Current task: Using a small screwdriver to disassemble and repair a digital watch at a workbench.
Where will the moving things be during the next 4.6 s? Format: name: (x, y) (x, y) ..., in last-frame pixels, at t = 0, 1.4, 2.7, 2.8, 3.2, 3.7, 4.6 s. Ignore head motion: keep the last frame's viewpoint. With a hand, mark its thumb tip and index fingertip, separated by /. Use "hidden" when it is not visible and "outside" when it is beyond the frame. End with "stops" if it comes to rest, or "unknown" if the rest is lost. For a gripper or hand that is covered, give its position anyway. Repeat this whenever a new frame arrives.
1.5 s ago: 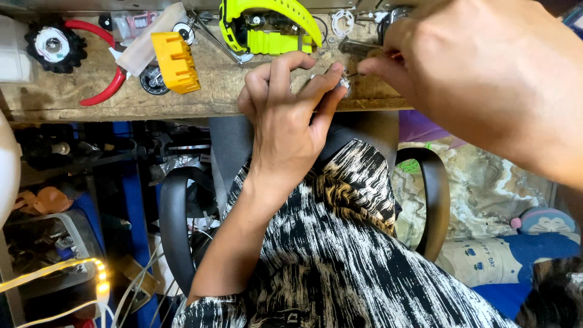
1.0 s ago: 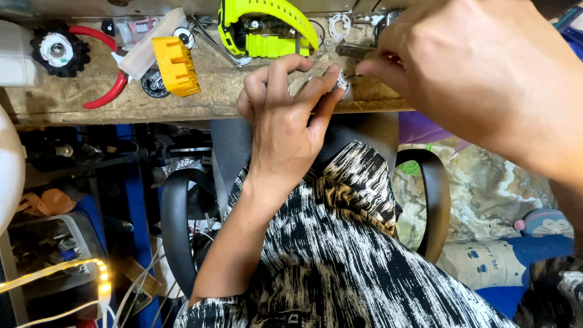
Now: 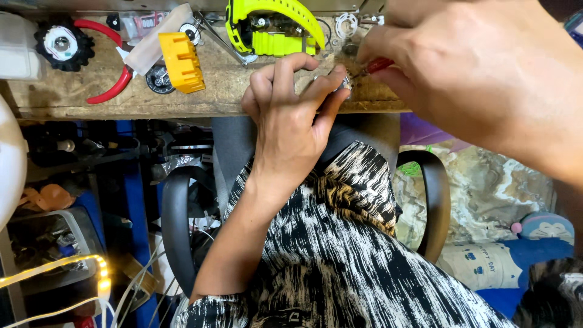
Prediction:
red precision screwdriver: (380, 64) (384, 61) (390, 55) stops
right hand: (386, 56)/(399, 67) (376, 59)/(422, 68) (377, 60)/(415, 59) (373, 59)/(425, 60) (376, 75)/(406, 46) (375, 63)/(424, 62) (375, 83)/(415, 79)

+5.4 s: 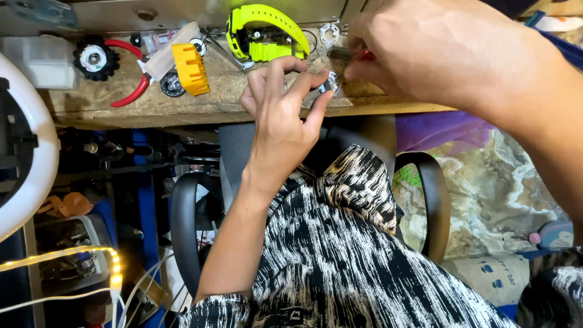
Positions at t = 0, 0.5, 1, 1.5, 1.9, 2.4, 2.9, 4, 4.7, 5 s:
red precision screwdriver: (365, 56) (364, 52) (345, 61) (344, 62) (346, 61) (346, 63) (347, 64) (345, 71) stops
digital watch module: (329, 83) (326, 82) (325, 83) (324, 83) (323, 85) (321, 88) (321, 88) stops
left hand: (330, 95)/(329, 79) (327, 95)/(323, 79) (328, 96)/(319, 79) (329, 95)/(321, 80) (328, 97)/(321, 80) (326, 97)/(318, 82) (326, 97)/(318, 85) (327, 99)/(321, 86) (325, 99)/(319, 89) (327, 97)/(315, 95)
right hand: (352, 66)/(390, 55) (357, 60)/(375, 62) (344, 74)/(346, 65) (350, 69)/(350, 62) (344, 71)/(352, 64) (337, 69)/(350, 61) (342, 71)/(344, 65) (339, 77)/(341, 70) (333, 78)/(337, 72) (321, 72)/(383, 74)

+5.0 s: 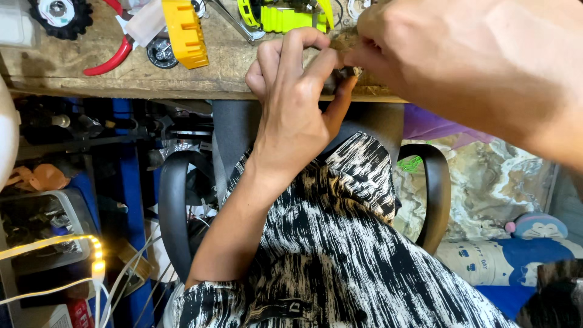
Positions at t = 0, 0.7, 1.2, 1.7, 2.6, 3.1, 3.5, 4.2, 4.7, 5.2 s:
red precision screwdriver: (374, 45) (439, 2) (396, 9) outside stops
digital watch module: (348, 71) (343, 50) (369, 50) (378, 21) (381, 35) (376, 25) (371, 25) (376, 18) stops
left hand: (353, 77)/(337, 73) (350, 66)/(345, 39) (375, 67)/(359, 41) (373, 38)/outside (379, 70)/(373, 22) (364, 46)/(364, 15) (355, 45)/(355, 19) (362, 42)/outside (363, 43)/(361, 9) (365, 40)/(361, 9)
right hand: (345, 45)/(421, 54) (420, 10)/outside (400, 16)/(404, 3) (381, 31)/outside (389, 43)/(399, 37) (384, 37)/(400, 24) (375, 46)/(397, 14) (373, 43)/(393, 1) (375, 45)/(396, 3) (376, 44)/(400, 2)

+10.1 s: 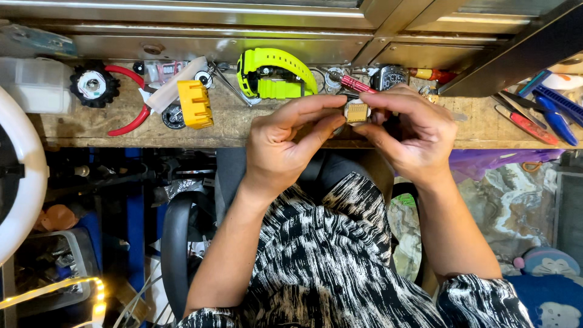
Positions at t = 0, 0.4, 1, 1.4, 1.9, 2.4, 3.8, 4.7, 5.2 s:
left hand: (339, 124)/(341, 102) (339, 122)/(344, 105) (338, 121)/(342, 106) (337, 120)/(343, 106) (340, 122)/(344, 104) (337, 120)/(342, 103) (337, 123)/(346, 86) (344, 135)/(344, 104) (343, 136)/(344, 104)
right hand: (354, 125)/(368, 96) (355, 127)/(368, 99) (354, 130)/(367, 100) (355, 129)/(367, 99) (355, 128)/(368, 98) (353, 127)/(368, 98) (355, 122)/(364, 97) (357, 127)/(372, 108) (356, 130)/(372, 109)

